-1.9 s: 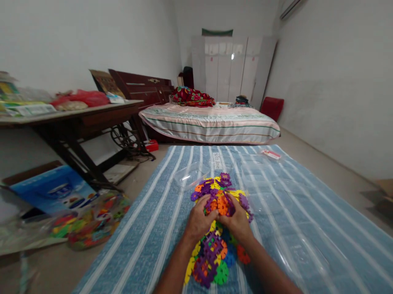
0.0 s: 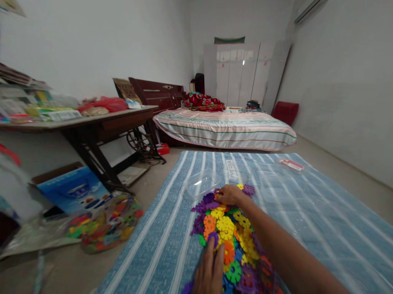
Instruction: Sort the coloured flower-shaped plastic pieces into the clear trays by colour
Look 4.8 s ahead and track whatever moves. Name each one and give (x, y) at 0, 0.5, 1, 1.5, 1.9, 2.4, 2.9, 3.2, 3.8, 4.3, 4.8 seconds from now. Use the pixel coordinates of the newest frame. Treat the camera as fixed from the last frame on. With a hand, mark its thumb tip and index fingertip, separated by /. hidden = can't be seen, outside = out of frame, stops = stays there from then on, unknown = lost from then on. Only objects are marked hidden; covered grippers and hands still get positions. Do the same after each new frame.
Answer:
pile of coloured flower-shaped plastic pieces: (228, 238) (228, 247) (229, 249) (232, 249) (231, 248) (232, 253) (229, 253) (228, 255) (231, 256) (231, 255) (229, 252)
left hand: (227, 287)/(221, 244) (220, 263)/(213, 222) (224, 238)/(223, 209) (238, 229)/(231, 205) (242, 235)/(241, 224) (229, 251)/(232, 238) (213, 223)/(202, 209) (221, 219)/(213, 203) (232, 226)/(230, 212) (228, 227)/(230, 223) (212, 214)/(209, 207)
right hand: (217, 200)/(220, 199) (214, 219)/(220, 226) (240, 256)/(234, 229) outside/(271, 281) (258, 268)/(251, 231) (237, 228)/(233, 203) (247, 218)/(253, 211) (230, 223)/(232, 207) (236, 196)/(238, 194) (221, 208)/(225, 204) (221, 196)/(225, 192)

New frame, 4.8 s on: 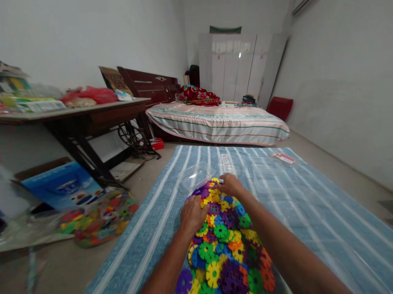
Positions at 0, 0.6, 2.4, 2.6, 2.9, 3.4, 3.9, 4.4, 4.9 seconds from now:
pile of coloured flower-shaped plastic pieces: (222, 240) (221, 247) (220, 247) (218, 244) (221, 246) (227, 245) (232, 247) (229, 237) (227, 236)
left hand: (206, 205)/(204, 199) (213, 216)/(209, 195) outside/(178, 261) unknown
right hand: (215, 188)/(219, 185) (212, 211)/(216, 211) (228, 195)/(231, 187) (232, 191)/(238, 192) (224, 199)/(229, 198) (222, 203)/(223, 209) (232, 208)/(226, 213) outside/(258, 266) (235, 251)/(233, 220)

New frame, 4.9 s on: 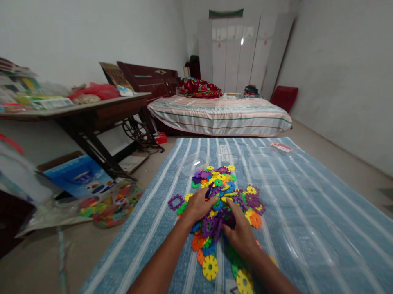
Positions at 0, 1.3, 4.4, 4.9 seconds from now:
left hand: (216, 198)/(212, 191) (202, 205)/(199, 197) (213, 245)/(212, 219) (260, 276)/(261, 261)
right hand: (227, 226)/(226, 201) (216, 201)/(213, 200) unknown

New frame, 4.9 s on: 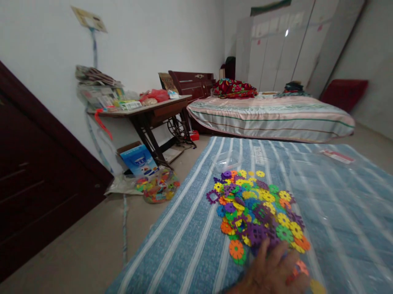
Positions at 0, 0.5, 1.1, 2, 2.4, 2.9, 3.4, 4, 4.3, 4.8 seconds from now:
pile of coloured flower-shaped plastic pieces: (258, 214) (254, 206) (253, 207) (247, 205) (246, 205) (247, 199) (245, 200) (248, 198) (249, 203) (249, 203)
left hand: (296, 288)/(299, 274) (274, 241)/(279, 232) (252, 206)/(251, 196) (234, 211)/(224, 196) (240, 206)/(231, 191) (243, 204)/(239, 189) (224, 185)/(220, 178) (223, 179)/(220, 178) (223, 182)/(220, 180) (222, 185)/(222, 181)

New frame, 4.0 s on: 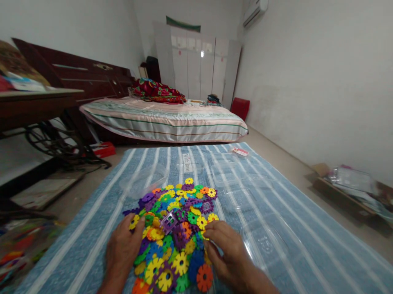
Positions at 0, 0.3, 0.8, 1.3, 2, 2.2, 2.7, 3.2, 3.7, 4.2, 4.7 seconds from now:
clear plastic tray: (244, 205) (244, 205) (244, 205) (244, 205) (252, 196) (252, 196) (251, 199) (250, 199) (240, 202) stops
clear plastic tray: (265, 246) (265, 246) (265, 246) (265, 246) (265, 246) (265, 246) (265, 246) (265, 246) (265, 246) (261, 233) (260, 229)
right hand: (209, 242)/(201, 241) (232, 223)/(226, 223) (237, 219)/(234, 218) (246, 219)/(244, 218) (266, 181)/(265, 175) (268, 184)/(267, 183) (265, 188)/(264, 185) (261, 188)/(261, 185) (268, 231)/(254, 209) (258, 215)/(248, 205) (257, 215)/(247, 210)

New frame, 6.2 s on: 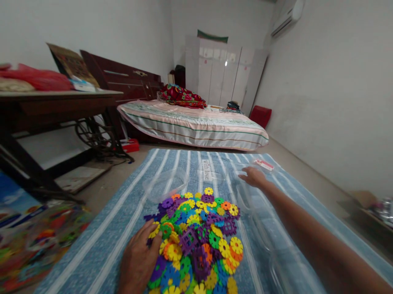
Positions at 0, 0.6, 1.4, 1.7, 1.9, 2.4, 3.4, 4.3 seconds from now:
clear plastic tray: (248, 188) (251, 196) (249, 192) stops
right hand: (240, 176)/(242, 173) (237, 182)/(242, 188) unknown

